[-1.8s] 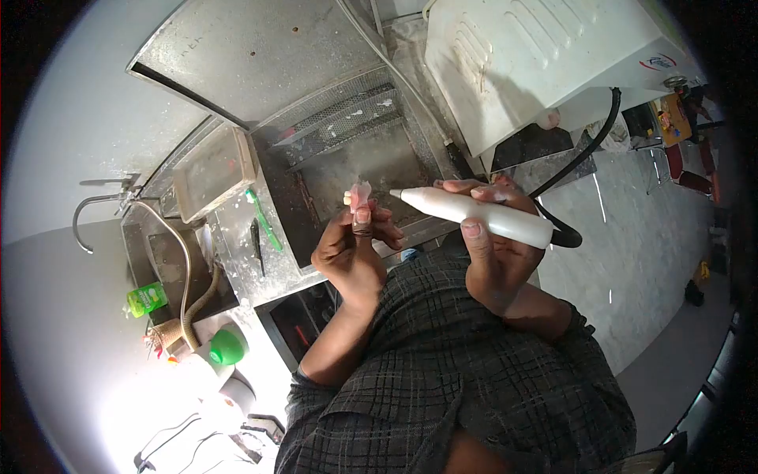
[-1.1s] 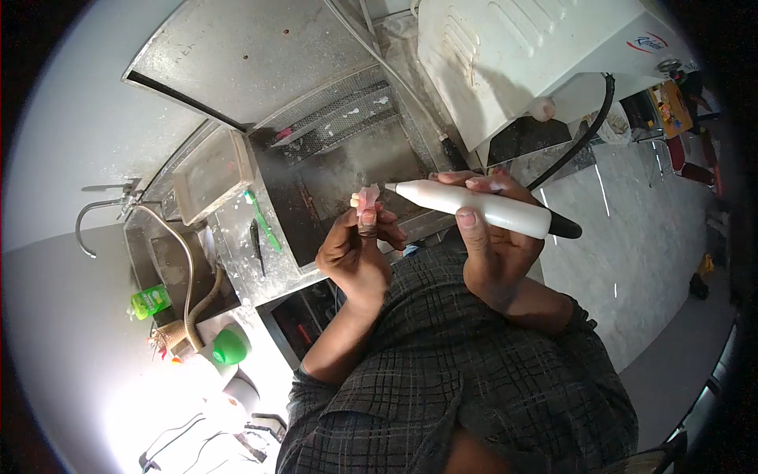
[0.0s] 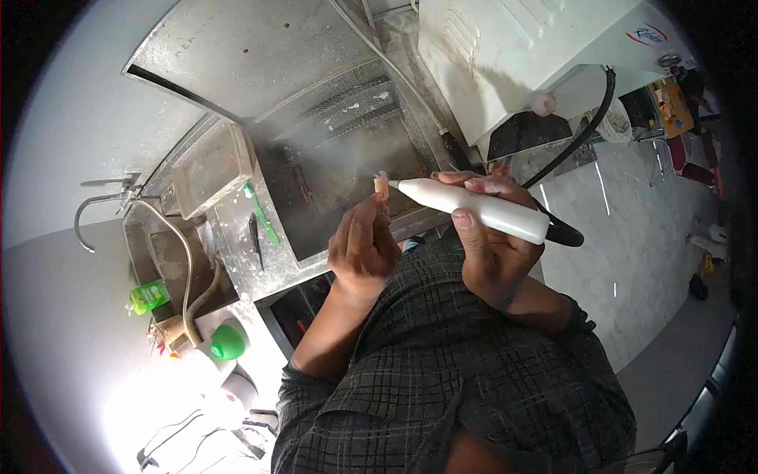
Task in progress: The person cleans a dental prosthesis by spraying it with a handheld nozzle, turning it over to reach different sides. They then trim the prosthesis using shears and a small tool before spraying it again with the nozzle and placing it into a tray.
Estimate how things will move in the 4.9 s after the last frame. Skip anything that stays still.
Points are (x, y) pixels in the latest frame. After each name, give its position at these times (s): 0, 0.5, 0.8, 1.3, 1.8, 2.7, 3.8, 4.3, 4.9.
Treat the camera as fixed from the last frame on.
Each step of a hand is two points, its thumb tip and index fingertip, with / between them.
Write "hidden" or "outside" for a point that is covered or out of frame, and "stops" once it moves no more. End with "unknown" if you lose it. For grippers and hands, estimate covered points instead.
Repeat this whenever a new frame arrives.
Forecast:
white handheld steam nozzle: (474, 206) (479, 201) (480, 186) (462, 194) (483, 200) (457, 228) (501, 200) (504, 202) (465, 233)
small pink partial denture: (381, 186) (388, 190) (374, 188) (399, 208) (377, 188) (393, 186) hidden (360, 199) (377, 193)
left hand: (377, 196)/(380, 189) (381, 206)/(383, 195) (352, 211)/(354, 198) (364, 238)/(376, 216) (375, 199)/(382, 203) (380, 197)/(396, 197) (338, 199)/(345, 201) (359, 206)/(364, 201) (378, 207)/(381, 204)
right hand: (455, 211)/(479, 178) (463, 204)/(484, 175) (462, 188)/(465, 171) (439, 205)/(444, 183) (470, 204)/(487, 174) (444, 228)/(456, 204) (496, 196)/(514, 171) (496, 199)/(517, 173) (447, 240)/(467, 206)

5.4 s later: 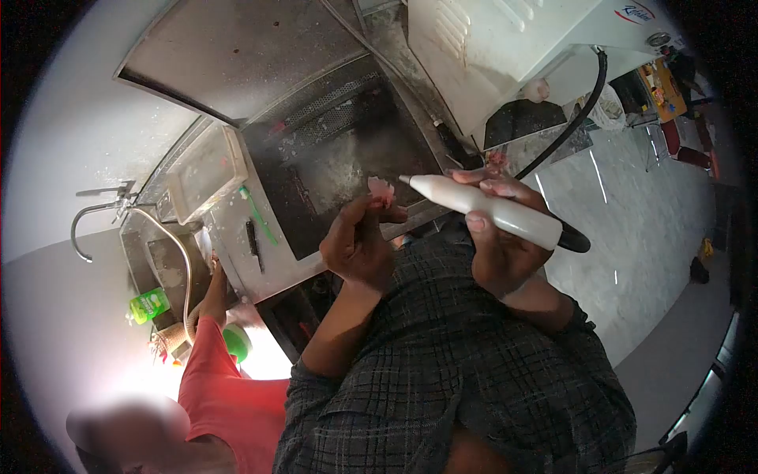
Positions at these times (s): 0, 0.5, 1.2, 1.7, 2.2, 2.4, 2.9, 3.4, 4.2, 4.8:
white handheld steam nozzle: (486, 210) (476, 214) (471, 203) (478, 177) (465, 197) (467, 189) (472, 194) (469, 197) (506, 174) (498, 223)
small pink partial denture: (380, 191) (384, 192) (369, 183) (368, 178) (359, 170) (362, 169) (364, 173) (367, 181) (351, 210) (398, 198)
left hand: (372, 201)/(377, 194) (374, 204)/(378, 194) (379, 203)/(364, 186) (366, 194)/(364, 184) (348, 180)/(360, 173) (351, 178)/(363, 175) (363, 186)/(361, 173) (351, 198)/(358, 184) (341, 205)/(345, 207) (388, 205)/(386, 196)
right hand: (473, 212)/(494, 179) (459, 223)/(478, 186) (451, 212)/(474, 176) (462, 179)/(482, 148) (450, 207)/(473, 167) (452, 200)/(475, 162) (459, 206)/(477, 167) (452, 201)/(469, 168) (503, 172)/(515, 148) (482, 232)/(507, 197)

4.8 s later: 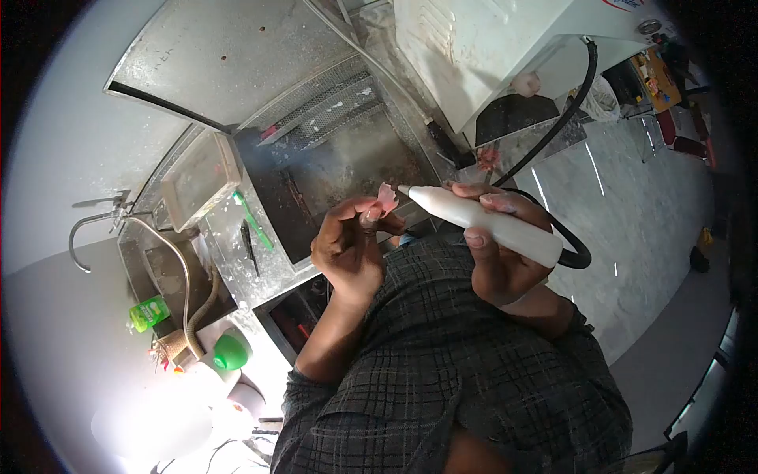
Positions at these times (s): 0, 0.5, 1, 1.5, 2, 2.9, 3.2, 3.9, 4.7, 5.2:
white handheld steam nozzle: (486, 222) (517, 179) (529, 171) (565, 173) (575, 161) (604, 151) (611, 156) (627, 157) (633, 152) (624, 150)
small pink partial denture: (385, 199) (377, 191) (387, 173) (414, 137) (467, 119) (497, 112) (511, 109) (514, 123) (526, 115) (523, 108)
left hand: (375, 206)/(373, 198) (367, 197)/(366, 188) (369, 174)/(379, 155) (418, 140)/(426, 139) (468, 126)/(472, 116) (499, 124)/(498, 118) (519, 126)/(517, 120) (510, 128)/(518, 125) (520, 121)/(529, 120) (529, 126)/(526, 117)
right hand: (470, 231)/(494, 195) (511, 176)/(526, 149) (523, 170)/(534, 142) (562, 174)/(580, 149) (568, 164)/(588, 138) (596, 160)/(607, 126) (598, 162)/(614, 131) (623, 170)/(629, 135) (635, 161)/(632, 129) (608, 151)/(627, 127)

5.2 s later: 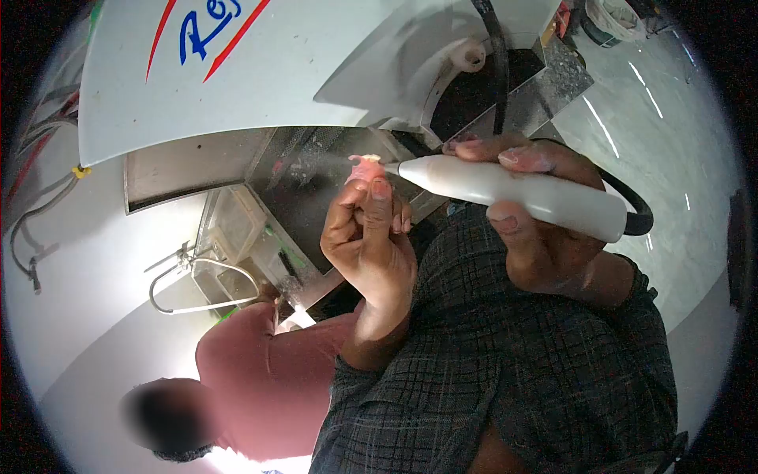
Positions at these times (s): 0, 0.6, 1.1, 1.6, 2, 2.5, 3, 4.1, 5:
white handheld steam nozzle: (512, 193) (563, 176) (537, 193) (536, 192) (549, 170) (554, 143) (547, 138) (548, 191) (496, 163)
small pink partial denture: (366, 168) (364, 180) (384, 171) (399, 151) (394, 156) (376, 164) (367, 173) (367, 160) (352, 161)
left hand: (377, 188)/(372, 178) (373, 192)/(370, 179) (377, 178)/(370, 170) (393, 169)/(392, 158) (386, 172)/(387, 158) (370, 181)/(374, 164) (342, 182)/(342, 164) (370, 179)/(370, 169) (355, 167)/(359, 161)
right hand: (482, 200)/(510, 148) (568, 189)/(573, 126) (505, 205)/(543, 153) (518, 186)/(532, 144) (529, 172)/(543, 125) (531, 146)/(558, 111) (536, 141)/(550, 102) (537, 204)/(554, 144) (462, 178)/(485, 117)

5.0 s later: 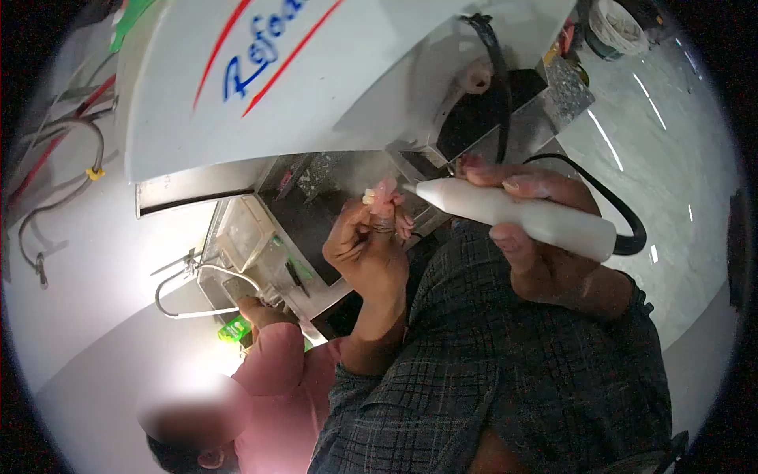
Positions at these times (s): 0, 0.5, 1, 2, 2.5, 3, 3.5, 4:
white handheld steam nozzle: (516, 214) (524, 168) (553, 164) (606, 151) (583, 150) (511, 193) (469, 216) (470, 213)
small pink partial denture: (380, 193) (284, 218) hidden hidden hidden hidden hidden hidden
larger curved pink denture with yellowish teeth: hidden hidden hidden (474, 166) (441, 184) (360, 203) (354, 220) (366, 207)
left hand: (383, 198)/(386, 193) (287, 216)/(291, 214) (266, 225)/(260, 227) (477, 182)/(477, 163) (430, 185)/(432, 178) (359, 217)/(362, 213) (359, 243)/(352, 232) (373, 229)/(364, 219)
right hand: (486, 223)/(511, 176) (526, 167)/(530, 133) (546, 161)/(551, 134) (602, 149)/(605, 130) (582, 146)/(583, 127) (508, 198)/(511, 160) (451, 228)/(455, 179) (444, 229)/(447, 176)

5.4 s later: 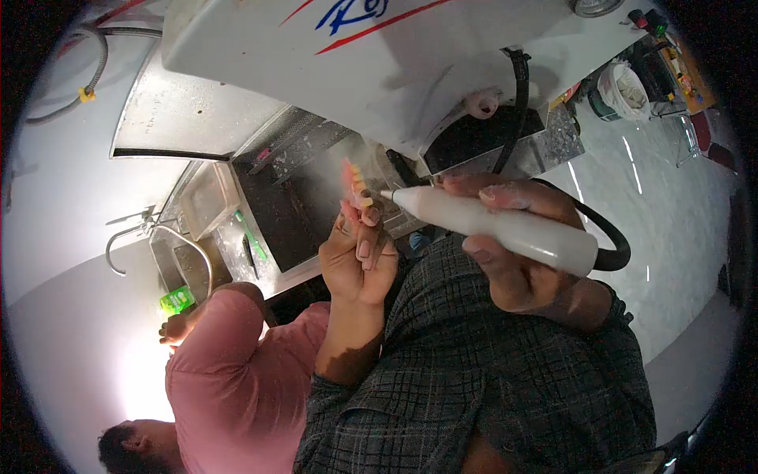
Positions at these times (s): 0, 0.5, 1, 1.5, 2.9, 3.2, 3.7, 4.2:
white handheld steam nozzle: (495, 225) (507, 203) (481, 208) (456, 215) (275, 299) (258, 306) (243, 301) (243, 308)
larger curved pink denture with yellowish teeth: (354, 190) (359, 183) (369, 178) (359, 186) (261, 250) (249, 259) (249, 258) (239, 259)
left hand: (337, 203)/(351, 162) (358, 206)/(357, 191) (371, 208)/(363, 196) (359, 214)/(353, 205) (255, 263)/(262, 249) (242, 273)/(250, 259) (236, 272)/(244, 233) (231, 265)/(239, 259)
right hand: (470, 239)/(494, 186) (482, 214)/(494, 177) (447, 218)/(456, 177) (422, 225)/(438, 178) (276, 305)/(266, 278) (261, 313)/(251, 285) (244, 304)/(233, 279) (246, 315)/(237, 290)

